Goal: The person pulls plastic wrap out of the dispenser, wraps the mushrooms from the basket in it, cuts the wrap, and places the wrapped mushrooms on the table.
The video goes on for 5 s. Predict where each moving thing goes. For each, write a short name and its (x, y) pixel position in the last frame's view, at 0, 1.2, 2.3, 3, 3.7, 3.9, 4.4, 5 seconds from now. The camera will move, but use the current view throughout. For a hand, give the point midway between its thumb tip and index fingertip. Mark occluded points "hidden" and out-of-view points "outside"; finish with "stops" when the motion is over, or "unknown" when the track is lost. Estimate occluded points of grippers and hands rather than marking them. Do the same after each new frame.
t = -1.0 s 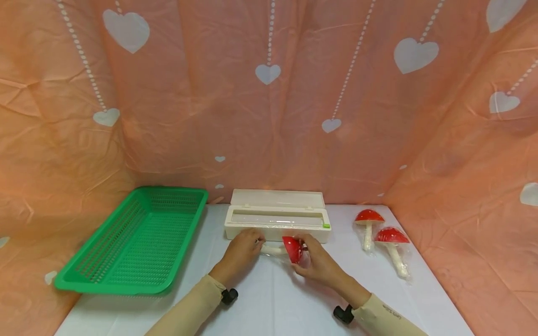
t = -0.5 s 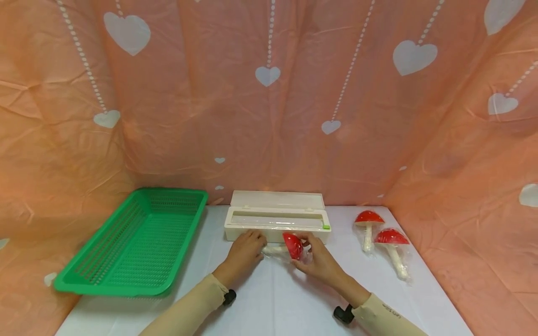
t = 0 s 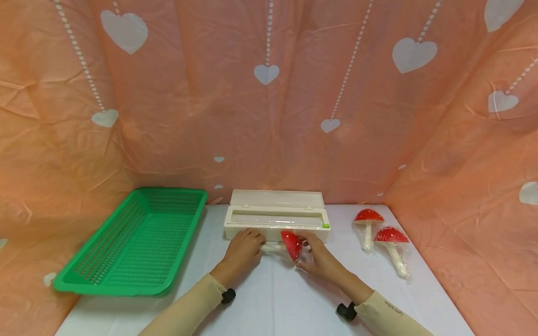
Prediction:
red-capped toy mushroom: (284, 247) (284, 225) (287, 199) (288, 189) (291, 182) (291, 180) (292, 176) (291, 205)
sheet of clear plastic wrap: (276, 243) (275, 222) (277, 205) (277, 199) (278, 194) (279, 192) (280, 190) (279, 211)
left hand: (259, 248) (258, 226) (259, 201) (260, 191) (260, 184) (261, 182) (261, 179) (257, 206)
right hand: (292, 250) (293, 228) (298, 201) (300, 190) (303, 182) (304, 180) (304, 177) (303, 206)

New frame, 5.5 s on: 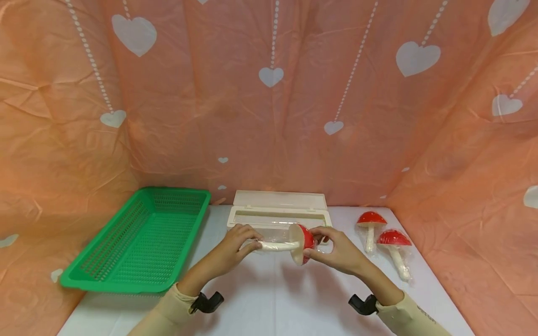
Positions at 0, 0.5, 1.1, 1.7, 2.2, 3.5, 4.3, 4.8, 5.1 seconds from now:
red-capped toy mushroom: (292, 245) (287, 263) (284, 258) (284, 252) stops
sheet of clear plastic wrap: (279, 234) (277, 248) stops
left hand: (259, 245) (258, 264) (257, 260) (264, 253) (262, 252) (258, 252) (253, 249) (263, 259) (262, 258)
right hand: (302, 245) (296, 262) (293, 257) (292, 254) (300, 254) (291, 249) (291, 248) (292, 252) (292, 253)

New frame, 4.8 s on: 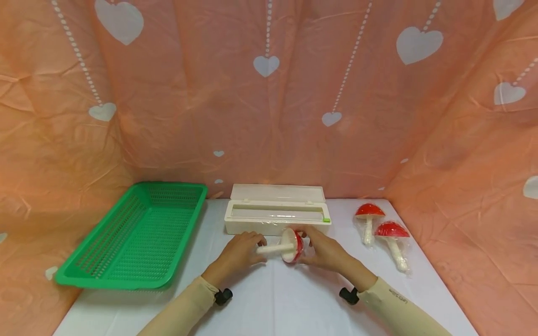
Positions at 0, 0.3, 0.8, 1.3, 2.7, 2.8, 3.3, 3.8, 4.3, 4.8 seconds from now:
red-capped toy mushroom: (283, 247) (283, 247) (284, 247) (288, 232) (292, 196) (291, 195) (292, 202) (288, 240) (285, 247) (282, 245)
sheet of clear plastic wrap: (274, 241) (274, 240) (274, 240) (278, 225) (282, 199) (282, 199) (282, 204) (278, 234) (274, 241) (273, 241)
left hand: (261, 253) (260, 252) (259, 251) (261, 234) (262, 198) (262, 197) (261, 206) (258, 244) (256, 252) (256, 247)
right hand: (290, 246) (290, 247) (292, 247) (295, 233) (298, 198) (299, 197) (298, 204) (294, 240) (290, 248) (287, 245)

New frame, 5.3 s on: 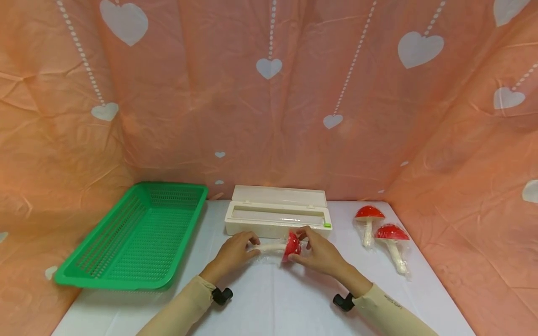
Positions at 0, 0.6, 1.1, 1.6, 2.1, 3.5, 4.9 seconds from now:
red-capped toy mushroom: (283, 247) (284, 253) (284, 255) (285, 257) (295, 261) stops
sheet of clear plastic wrap: (273, 243) (275, 246) (274, 247) (275, 248) (250, 243) stops
left hand: (256, 250) (258, 253) (259, 256) (260, 258) (265, 254) (307, 230) (315, 226)
right hand: (289, 247) (292, 253) (297, 256) (299, 257) (307, 255) (324, 227) (321, 228)

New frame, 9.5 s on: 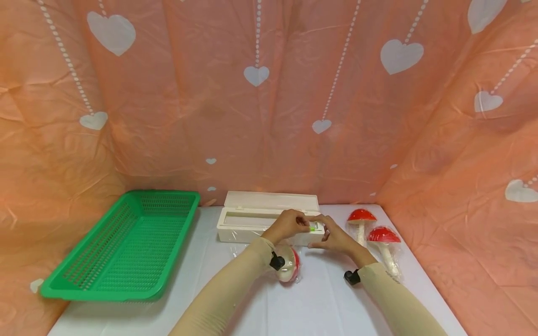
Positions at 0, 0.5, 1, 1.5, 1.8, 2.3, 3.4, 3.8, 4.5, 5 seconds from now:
sheet of clear plastic wrap: (240, 247) (240, 247) (240, 247) (240, 247) (240, 247) (240, 247) (240, 247) (240, 247) (268, 249) (268, 251)
green slide cutter: (313, 228) (313, 228) (313, 228) (312, 228) (309, 228) (295, 226) (221, 224) hidden hidden hidden
left hand: (306, 229) (305, 230) (305, 230) (305, 229) (302, 230) (287, 228) (215, 225) (224, 223) (236, 229) (235, 231)
right hand: (307, 233) (303, 232) (303, 230) (303, 231) (304, 231) (305, 231) (306, 231) (306, 232) (308, 239) (307, 246)

